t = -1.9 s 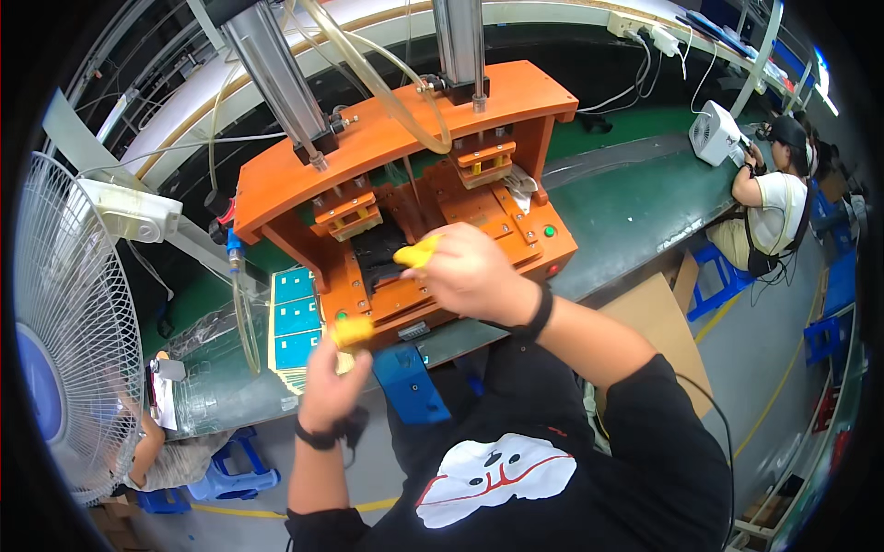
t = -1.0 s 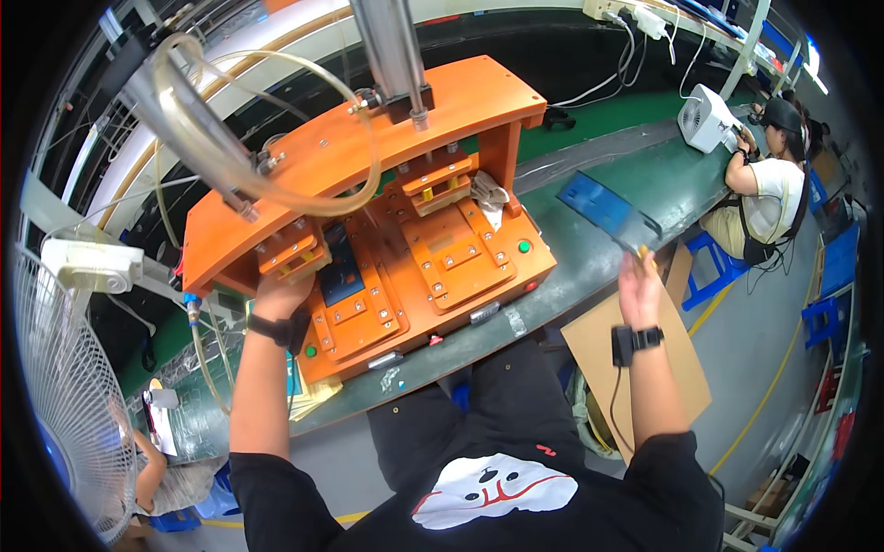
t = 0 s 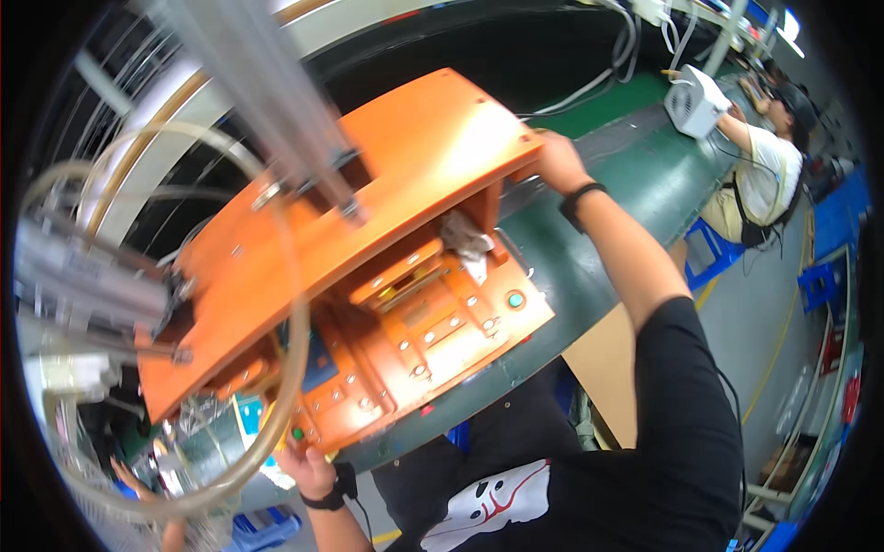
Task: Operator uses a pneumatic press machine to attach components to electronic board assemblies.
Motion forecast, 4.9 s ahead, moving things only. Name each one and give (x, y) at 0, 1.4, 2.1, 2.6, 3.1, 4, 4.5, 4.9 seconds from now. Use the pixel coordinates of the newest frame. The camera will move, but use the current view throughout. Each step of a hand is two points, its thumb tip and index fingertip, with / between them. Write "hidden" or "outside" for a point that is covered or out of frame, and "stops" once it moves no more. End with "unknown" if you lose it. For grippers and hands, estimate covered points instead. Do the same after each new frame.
black plastic phone frame: hidden (297, 393) (305, 408) (305, 408) (305, 408) (514, 376) (559, 177) hidden
blue adhesive film: (316, 359) hidden hidden hidden hidden (473, 364) (541, 170) hidden
blue adhesive film: hidden (281, 446) (251, 433) (237, 450) (308, 521) (327, 394) (306, 340) (313, 338)
left hand: (307, 451)/(285, 414) (283, 444)/(274, 440) (234, 446)/(236, 440) (213, 467)/(217, 463) (294, 533)/(285, 520) (280, 365)/(277, 346) (258, 335)/(254, 319) (275, 323)/(259, 307)
right hand: (527, 151)/(525, 143) (337, 434)/(320, 389) (315, 493)/(295, 462) (322, 485)/(309, 461) (371, 493)/(354, 482) (642, 348)/(616, 342) (610, 201)/(598, 200) (512, 177)/(511, 180)

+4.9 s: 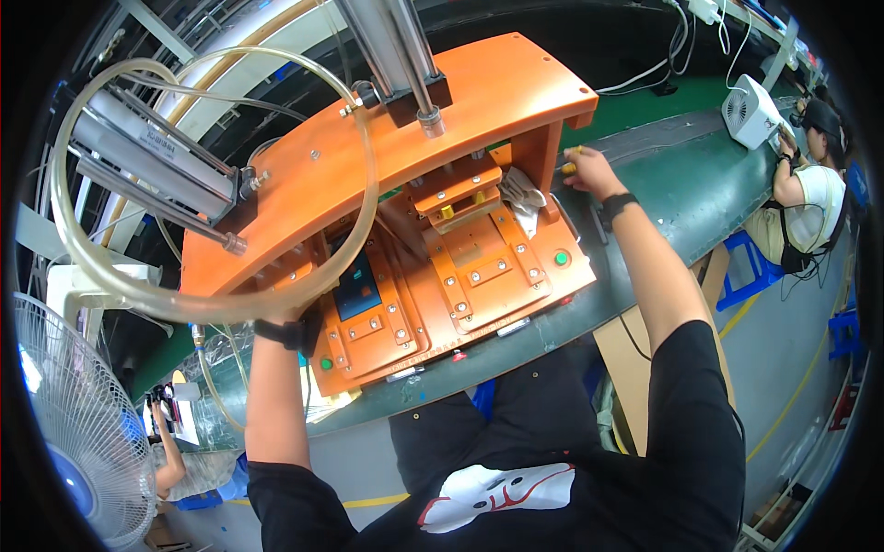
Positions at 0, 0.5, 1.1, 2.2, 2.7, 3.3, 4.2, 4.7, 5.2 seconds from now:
black plastic phone frame: hidden hidden hidden hidden hidden hidden hidden (664, 204) (376, 417)
left hand: (318, 261)/(304, 245) (346, 278)/(337, 258) (353, 278)/(338, 252) (337, 320)/(328, 291) (372, 375)/(325, 329) (377, 367)/(327, 325) (379, 382)/(316, 340) (357, 390)/(321, 364) (346, 415)/(327, 401)
right hand: (565, 152)/(564, 156) (608, 253)/(616, 244) (604, 257)/(611, 247) (612, 257)/(616, 249) (611, 257)/(616, 247) (606, 261)/(612, 249) (566, 112)/(563, 109) (737, 218)/(724, 210) (456, 459)/(441, 455)

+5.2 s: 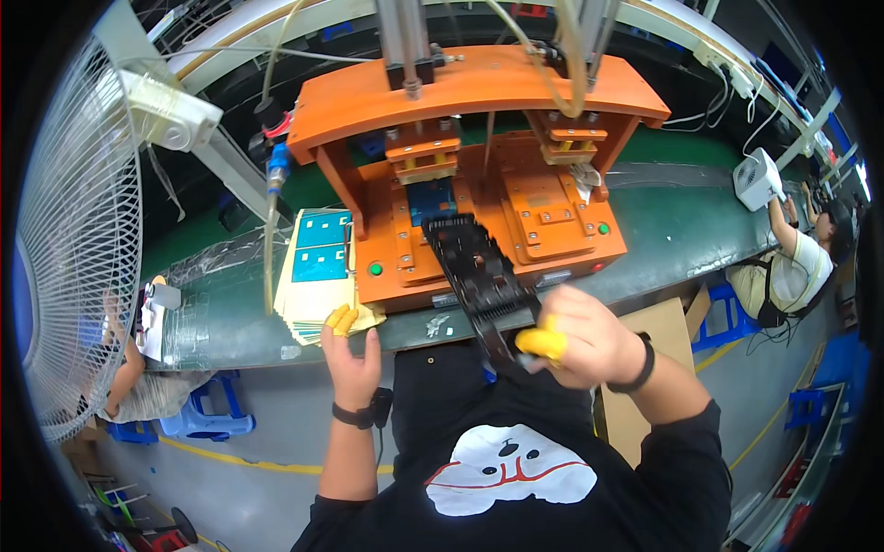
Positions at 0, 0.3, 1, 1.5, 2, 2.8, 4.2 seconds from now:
black plastic phone frame: (483, 287) (432, 215) (424, 210) (433, 223) (433, 223) (433, 223) (645, 269)
blue adhesive film: (319, 264) (319, 264) (319, 264) (319, 264) (322, 262) (248, 350) (436, 341)
left hand: (372, 334)/(356, 315) (352, 338)/(339, 322) (388, 307)/(377, 279) (340, 283)/(327, 264) (345, 280)/(333, 264) (221, 359)/(225, 349) (394, 320)/(402, 307)
right hand: (526, 360)/(527, 342) (467, 272)/(464, 265) (447, 281)/(434, 229) (419, 374)/(415, 362) (370, 358)/(363, 339) (448, 287)/(447, 256) (697, 320)/(687, 313)

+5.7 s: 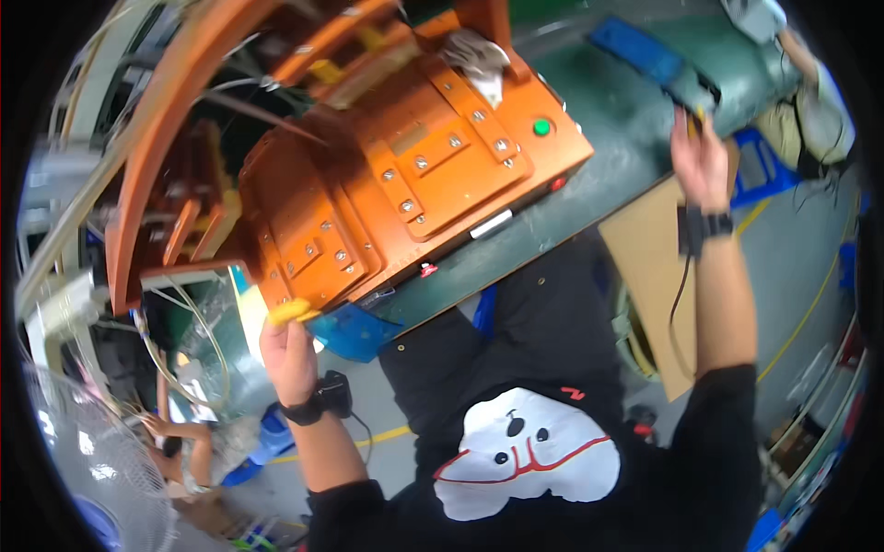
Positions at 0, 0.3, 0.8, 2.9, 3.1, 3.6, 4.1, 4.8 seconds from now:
blue adhesive film: (354, 331) (346, 348) (345, 340) (299, 200) (293, 199) stops
left hand: (292, 332)/(295, 312) (273, 349)/(271, 320) (273, 338)/(271, 319) (270, 212)/(266, 203) (279, 251)/(271, 233) (303, 280)/(277, 237) (355, 297)/(289, 260) (367, 300)/(297, 267)
right hand: (698, 130)/(687, 116) (619, 19)/(606, 15) (561, 15)/(556, 26) (616, 67)/(611, 67) (614, 66)/(607, 65) (611, 66)/(606, 67) (583, 68)/(584, 67) outside

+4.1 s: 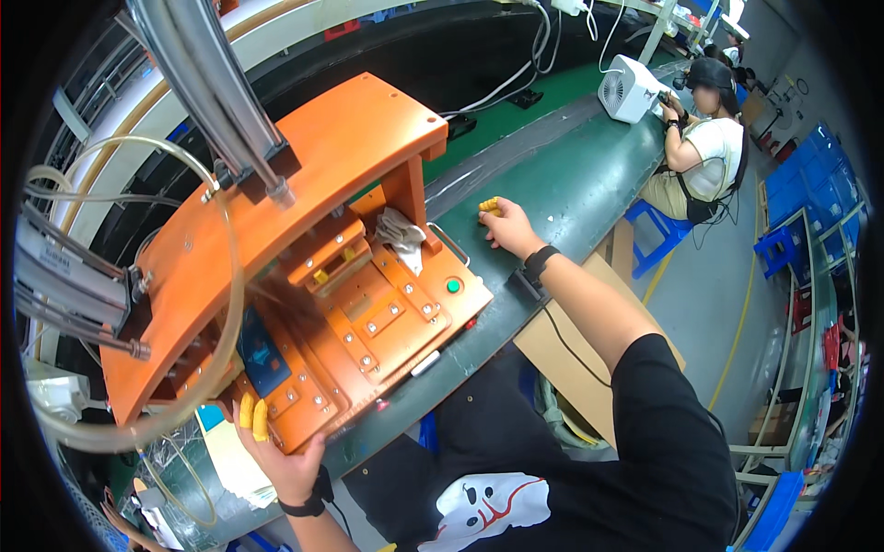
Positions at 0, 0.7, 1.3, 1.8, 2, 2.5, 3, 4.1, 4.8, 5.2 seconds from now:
black plastic phone frame: hidden hidden (556, 321) (278, 412) (264, 383) (252, 385) (271, 390) stops
blue adhesive film: (210, 415) (210, 415) (210, 415) (210, 415) (207, 416) (212, 452) (224, 473) hidden (385, 480) (383, 481)
yellow backing sheet: (232, 453) (232, 453) (232, 453) (228, 439) (225, 439) (229, 471) (243, 488) (365, 527) (575, 426) (571, 414)
left hand: (318, 435)/(259, 404) (331, 436)/(268, 411) (270, 468)/(257, 455) (277, 463)/(264, 457) (252, 464)/(250, 461) (248, 501)/(245, 500) (280, 518)/(274, 516) (324, 510)/(314, 504) (329, 507)/(321, 494) (341, 502)/(337, 492)
right hand: (480, 214)/(481, 212) (459, 147)/(456, 142) (666, 325)/(654, 293) (351, 454)/(332, 460) (311, 424)/(303, 422) (306, 442)/(269, 412) (306, 503)/(282, 474) (338, 514)/(335, 508) (574, 436)/(577, 442) (591, 430)/(586, 432)

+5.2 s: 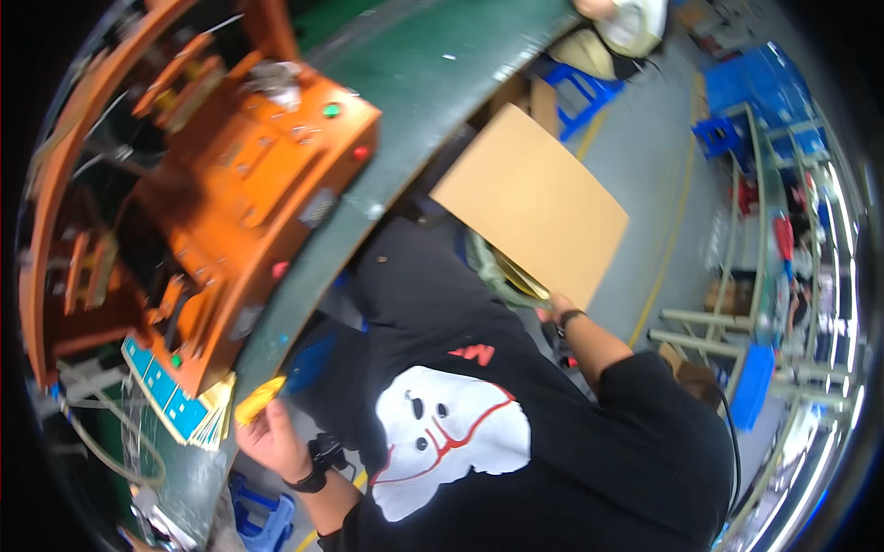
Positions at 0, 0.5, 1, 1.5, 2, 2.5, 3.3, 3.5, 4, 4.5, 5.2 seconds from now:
black plastic phone frame: (155, 265) (155, 265) (206, 272) (413, 28) hidden hidden hidden hidden hidden hidden hidden
blue adhesive film: (309, 363) (251, 344) (200, 323) (178, 261) (174, 254) (151, 255) (154, 269) (154, 269) (154, 269) (154, 269) hidden
left hand: (272, 403)/(265, 390) (266, 392)/(257, 384) (152, 321)/(146, 302) (146, 274)/(134, 260) (142, 264)/(125, 243) (167, 299)/(148, 281) (139, 356)/(146, 349) (125, 325)/(126, 323) (121, 273)/(110, 268) (118, 285)/(109, 278) (109, 236)/(102, 232)
right hand: (546, 292)/(541, 295) (264, 316)/(221, 279) (282, 198)/(264, 182) (466, 42)/(458, 45) (357, 45)/(359, 51) (410, 113)/(414, 105) (411, 119)/(415, 108) (414, 118)/(415, 106) (417, 119)/(421, 111) stops

